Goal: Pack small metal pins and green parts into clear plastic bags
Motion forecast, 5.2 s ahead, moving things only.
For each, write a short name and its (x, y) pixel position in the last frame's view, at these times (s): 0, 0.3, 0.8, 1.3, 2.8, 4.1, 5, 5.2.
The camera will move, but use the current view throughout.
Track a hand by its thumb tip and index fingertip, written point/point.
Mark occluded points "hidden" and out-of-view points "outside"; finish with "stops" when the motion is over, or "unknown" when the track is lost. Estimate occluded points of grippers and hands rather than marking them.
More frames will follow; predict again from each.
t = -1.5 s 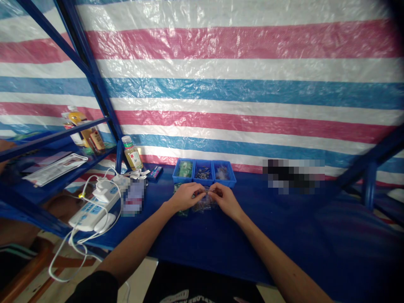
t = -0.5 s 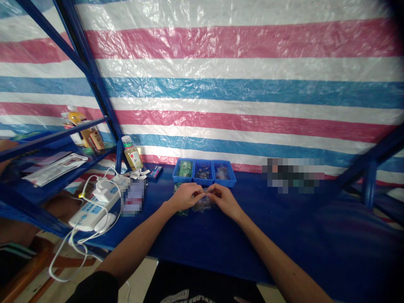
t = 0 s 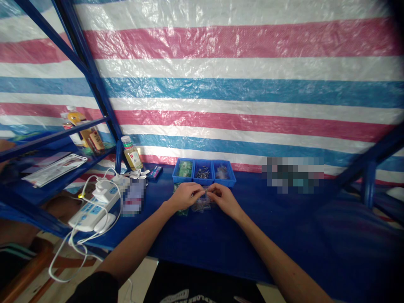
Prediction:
left hand: (205, 193)/(202, 196) (205, 194)/(204, 193) (205, 193)/(205, 193) (205, 192)/(203, 194) (205, 193)/(204, 196) (203, 189)/(203, 190) (199, 185)/(199, 189) (195, 184)/(195, 188)
right hand: (207, 194)/(209, 194) (208, 195)/(209, 195) (207, 195)/(209, 196) (206, 196)/(209, 197) (206, 194)/(206, 194) (208, 192)/(209, 189) (213, 186)/(213, 179) (208, 192)/(208, 192)

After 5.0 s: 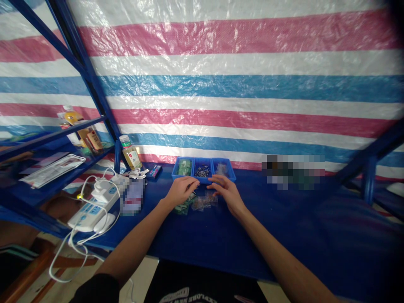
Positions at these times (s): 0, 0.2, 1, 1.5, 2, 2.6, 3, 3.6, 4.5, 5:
small bag with green part: hidden hidden (190, 196) (204, 187) (201, 187) (202, 187) stops
left hand: (199, 184)/(199, 188) (195, 183)/(194, 187) (193, 183)/(187, 189) (197, 184)/(200, 184) (202, 189)/(195, 192) (205, 192)/(197, 194) (205, 192)/(198, 193) (201, 187)/(206, 183) (198, 184)/(204, 184) (200, 186)/(202, 186)
right hand: (212, 184)/(213, 177) (207, 191)/(207, 191) (192, 205)/(191, 204) (208, 183)/(209, 185) (205, 189)/(206, 188) (206, 189)/(208, 191) (205, 191)/(206, 192) (209, 186)/(211, 178) (209, 185)/(212, 180) (211, 186)/(209, 185)

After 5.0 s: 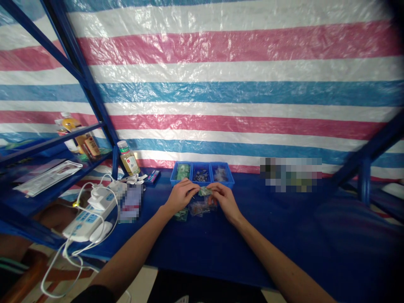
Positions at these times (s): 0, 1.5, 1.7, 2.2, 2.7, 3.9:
left hand: (199, 190)/(201, 191) (200, 191)/(199, 191) (200, 190)/(198, 190) (199, 190)/(202, 189) (200, 189)/(198, 191) (198, 189)/(202, 181)
right hand: (210, 190)/(208, 189) (209, 188)/(210, 191) (208, 188)/(210, 191) (211, 187)/(211, 187) (209, 187)/(210, 191) (205, 193)/(202, 184)

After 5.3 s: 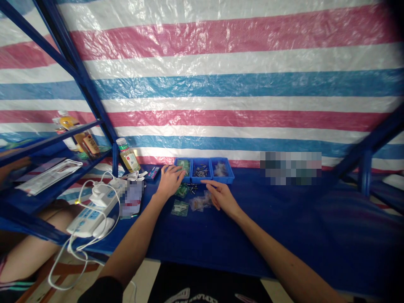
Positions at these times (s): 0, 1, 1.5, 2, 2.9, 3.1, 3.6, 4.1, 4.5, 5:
left hand: (184, 173)/(187, 172) (214, 197)/(214, 197) (215, 196)/(214, 197) (214, 197)/(214, 199) (194, 192)/(196, 189) (195, 193)/(198, 191) (198, 190)/(201, 191) (201, 188)/(204, 188) (201, 186)/(204, 188) (202, 190)/(202, 191)
right hand: (208, 187)/(201, 183) (207, 210)/(199, 215) (206, 211)/(202, 217) (206, 212)/(203, 218) (209, 196)/(205, 201) (208, 196)/(205, 201) (208, 196)/(204, 201) (210, 189)/(205, 185) (207, 188)/(203, 187) (206, 190)/(204, 191)

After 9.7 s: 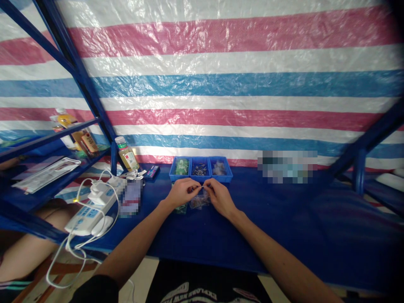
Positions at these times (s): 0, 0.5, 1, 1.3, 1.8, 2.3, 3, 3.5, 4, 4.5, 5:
small metal pin: (202, 186) (203, 186) (203, 186) (203, 186) (203, 186) (204, 185) (213, 177) hidden hidden hidden hidden
left hand: (201, 188)/(201, 189) (201, 189)/(201, 189) (201, 188)/(201, 189) (202, 188)/(201, 189) (201, 188)/(200, 188) (201, 187)/(201, 188) (192, 178)/(192, 179) (187, 182)/(187, 182) (189, 187)/(190, 186) (193, 188)/(193, 186) (195, 185)/(193, 188)
right hand: (207, 188)/(204, 189) (207, 186)/(205, 189) (207, 187)/(204, 189) (208, 185)/(206, 190) (208, 187)/(205, 188) (209, 185)/(208, 189) (215, 177)/(215, 179) (207, 165)/(207, 166) (195, 188)/(196, 189) (203, 183)/(202, 186) (202, 182)/(201, 185)

